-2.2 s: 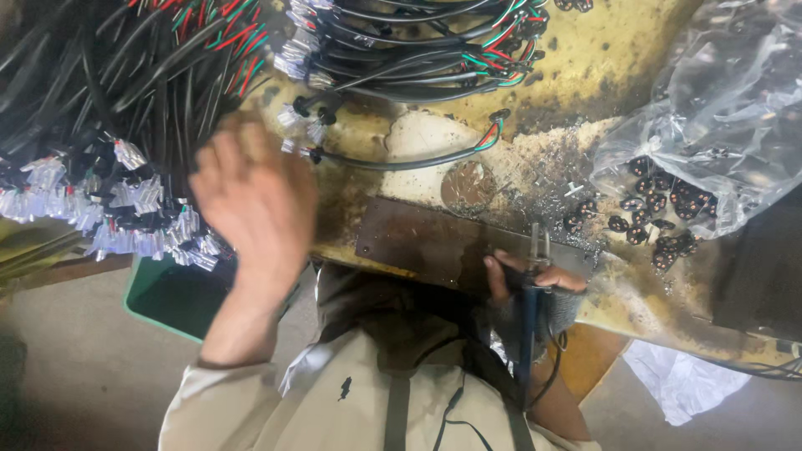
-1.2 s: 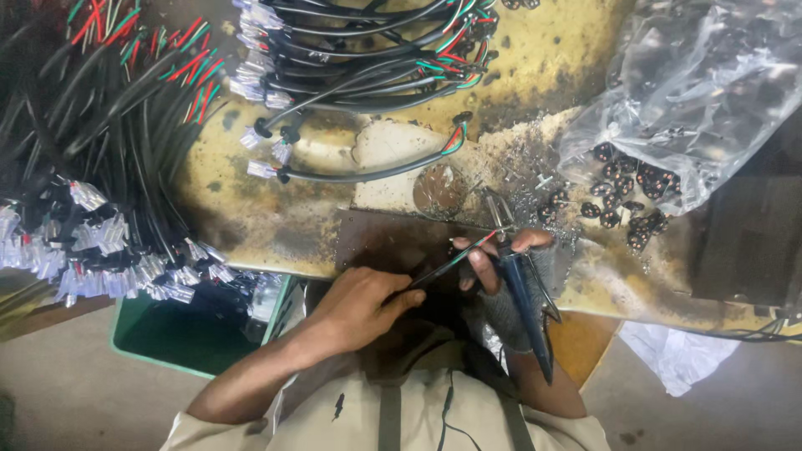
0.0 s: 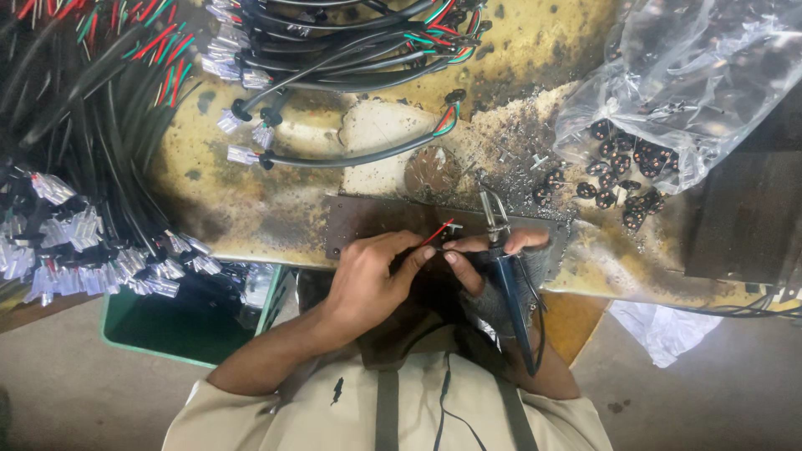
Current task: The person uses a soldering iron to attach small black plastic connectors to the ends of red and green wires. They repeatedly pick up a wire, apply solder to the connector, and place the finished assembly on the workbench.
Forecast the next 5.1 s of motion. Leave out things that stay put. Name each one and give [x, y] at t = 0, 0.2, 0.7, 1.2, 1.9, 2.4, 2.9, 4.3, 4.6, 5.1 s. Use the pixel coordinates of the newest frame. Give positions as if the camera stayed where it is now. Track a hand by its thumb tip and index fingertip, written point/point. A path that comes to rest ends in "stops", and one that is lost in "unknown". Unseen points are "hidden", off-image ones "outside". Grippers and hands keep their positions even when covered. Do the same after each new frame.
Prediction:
blue-handled soldering iron: [508, 276] [505, 270] [501, 266] [502, 270] [494, 277] [495, 274] [486, 274] [495, 317] stops
black cable with red and green wires: [403, 254] [401, 255] [402, 253] [418, 263] [423, 257] [412, 261] [393, 203] [411, 251] [413, 249] [417, 245]
left hand: [427, 251]/[422, 244] [426, 251]/[423, 241] [425, 244]/[424, 238] [437, 270]/[440, 280] [433, 255]/[434, 274] [436, 257]/[432, 247] [415, 196]/[403, 194] [432, 247]/[420, 247] [433, 247]/[421, 242] [433, 246]/[421, 240]
right hand: [448, 253]/[453, 247] [454, 251]/[456, 248] [450, 249]/[456, 250] [452, 254]/[490, 241] [443, 256]/[465, 247] [448, 249]/[456, 248] [446, 248]/[482, 240] [487, 278]/[490, 281] [481, 280]/[491, 272] [485, 281]/[489, 286]

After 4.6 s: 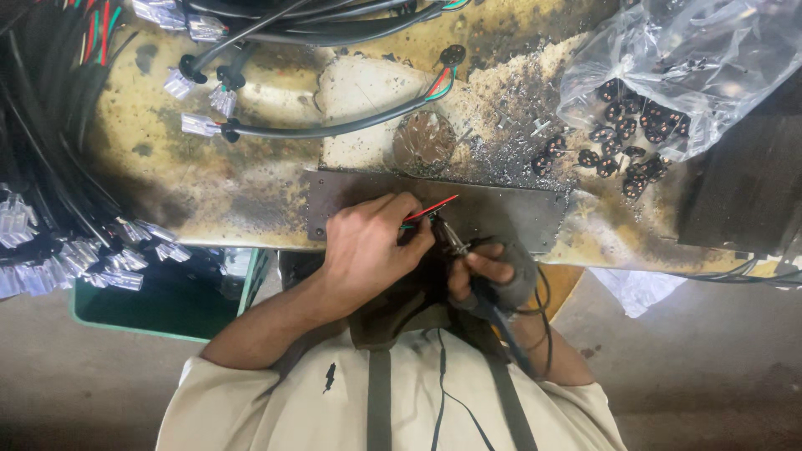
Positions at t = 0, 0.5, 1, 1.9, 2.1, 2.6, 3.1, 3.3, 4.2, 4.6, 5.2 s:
blue-handled soldering iron: [484, 288] [487, 291] [482, 287] [494, 294] [497, 293] [499, 291] [473, 287] [470, 288] [499, 262] stops
left hand: [425, 223]/[412, 217] [425, 222]/[412, 215] [428, 222]/[415, 214] [427, 223]/[414, 216] [428, 223]/[415, 217] [428, 224]/[416, 218] [427, 224]/[414, 218] [429, 226]/[415, 218] [436, 233]/[433, 221] [441, 230]/[436, 223] [426, 201]/[413, 207]
right hand: [474, 252]/[483, 244] [477, 252]/[481, 258] [475, 252]/[477, 254] [469, 261]/[483, 265] [476, 256]/[494, 255] [469, 258]/[481, 255] [455, 268]/[440, 255] [456, 272]/[446, 256] [454, 225]/[471, 230] [448, 222]/[462, 223] [438, 237]/[474, 220]

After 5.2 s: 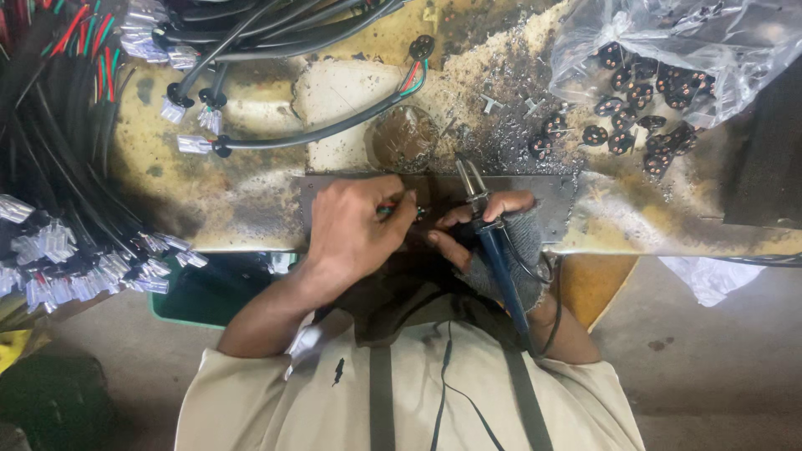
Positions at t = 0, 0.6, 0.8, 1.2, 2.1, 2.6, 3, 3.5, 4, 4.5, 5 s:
blue-handled soldering iron: [494, 251] [461, 255] [466, 254] [474, 260] [487, 292] [483, 293] [506, 291] [499, 293] [506, 293] [477, 275] [565, 179]
black cable with red and green wires: [387, 208] [391, 234] [386, 229] [390, 225] [390, 230] [394, 229] stops
small round black connector: hidden hidden hidden hidden [543, 126] [543, 126] [543, 126] [543, 126] [543, 126] [543, 126] [526, 145]
left hand: [410, 194]/[398, 201] [414, 228]/[413, 230] [405, 229]/[397, 225] [406, 220]/[395, 216] stops
right hand: [433, 229]/[469, 210] [424, 241]/[454, 226] [428, 242]/[450, 229] [445, 246]/[480, 214] [470, 254]/[480, 256] [471, 252]/[480, 250] [472, 260]/[486, 254] [480, 255]/[490, 254] [488, 250]/[493, 255] [454, 253]/[478, 237] [545, 132]/[581, 124]

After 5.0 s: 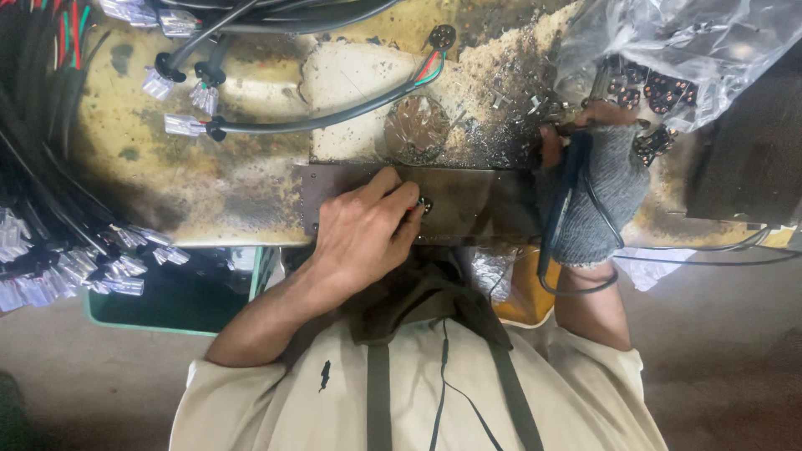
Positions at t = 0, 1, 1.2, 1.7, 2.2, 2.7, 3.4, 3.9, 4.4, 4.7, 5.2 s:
blue-handled soldering iron: [570, 175] [475, 243] [547, 209] [478, 231] [470, 225] [468, 227] [472, 230] [469, 232] [478, 229] [514, 236] [514, 228]
black cable with red and green wires: [405, 214] [402, 212] [403, 211] [408, 213] [409, 215] [358, 210] [320, 11] hidden hidden hidden hidden
black cable with red and green wires: hidden hidden hidden hidden hidden hidden hidden outside outside [421, 240] [425, 223]
small round black connector: [538, 142] [506, 174] [507, 175] [449, 201] [444, 197] [443, 199] [437, 195] [433, 192] stops
left hand: [417, 212]/[406, 207] [417, 209]/[403, 206] [420, 206]/[406, 205] [426, 207]/[415, 205] [425, 209]/[414, 205] [371, 211]/[367, 186] [240, 57]/[233, 15] outside outside [379, 262]/[371, 264] [436, 225]/[432, 215]
right hand: [552, 131]/[589, 124] [489, 215]/[478, 191] [504, 186]/[538, 148] [435, 202]/[477, 188] [431, 203]/[465, 193] [430, 202]/[463, 196] [435, 195]/[471, 187] [428, 199]/[463, 188] [440, 204]/[470, 192] [473, 202]/[499, 193] [458, 215]/[509, 193]

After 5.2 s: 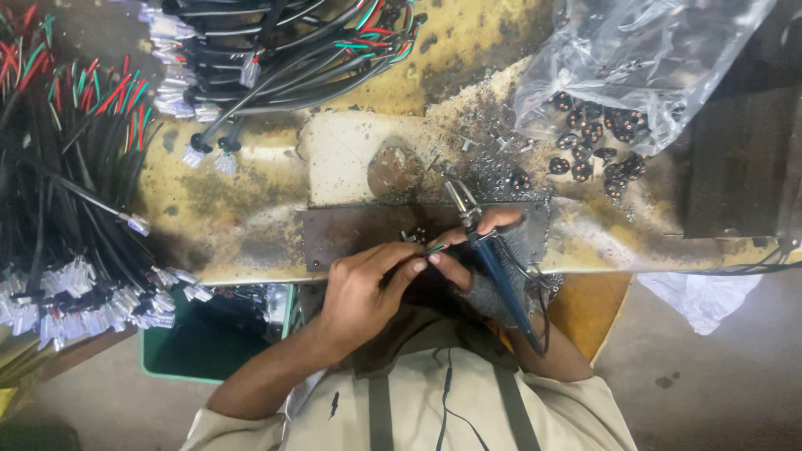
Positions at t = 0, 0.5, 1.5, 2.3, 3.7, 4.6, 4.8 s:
blue-handled soldering iron: [491, 261] [483, 263] [480, 262] [481, 259] [482, 270] [452, 282] [461, 287]
black cable with red and green wires: [407, 261] [412, 272] [401, 257] [380, 243] [378, 265] [374, 226] [378, 258]
left hand: [415, 261]/[412, 253] [416, 271]/[418, 262] [404, 250]/[403, 245] [398, 237]/[390, 229] [404, 250]/[396, 246] [393, 217]/[381, 214] [404, 246]/[393, 240]
right hand: [439, 252]/[482, 229] [435, 265]/[463, 232] [435, 249]/[460, 227] [428, 227]/[466, 213] [426, 248]/[430, 248] [418, 263]/[438, 243] [434, 270]/[467, 245]

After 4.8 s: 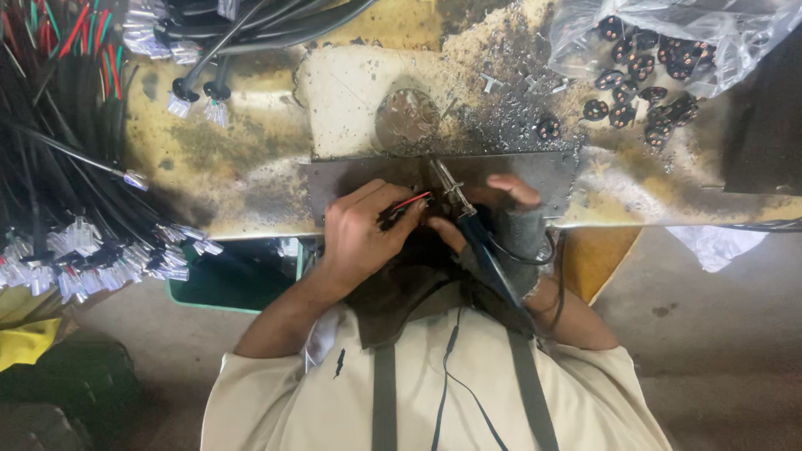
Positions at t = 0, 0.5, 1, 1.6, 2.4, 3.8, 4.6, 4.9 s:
blue-handled soldering iron: [476, 241] [511, 262] [506, 263] [513, 265] [479, 255] [490, 225] [460, 236] [465, 242]
black cable with red and green wires: [391, 213] [397, 212] [399, 208] [400, 208] [401, 208] [384, 194] [403, 222] [385, 223]
left hand: [419, 199]/[407, 193] [419, 206]/[409, 200] [421, 202]/[409, 199] [420, 204]/[407, 200] [419, 202]/[406, 198] [401, 175]/[394, 179] [418, 210]/[414, 206] [416, 218]/[413, 218]
right hand: [449, 223]/[485, 198] [473, 239]/[473, 257] [476, 233]/[482, 240] [489, 222]/[498, 222] [463, 239]/[461, 228] [440, 186]/[459, 181] [427, 215]/[454, 204] [435, 218]/[442, 216]

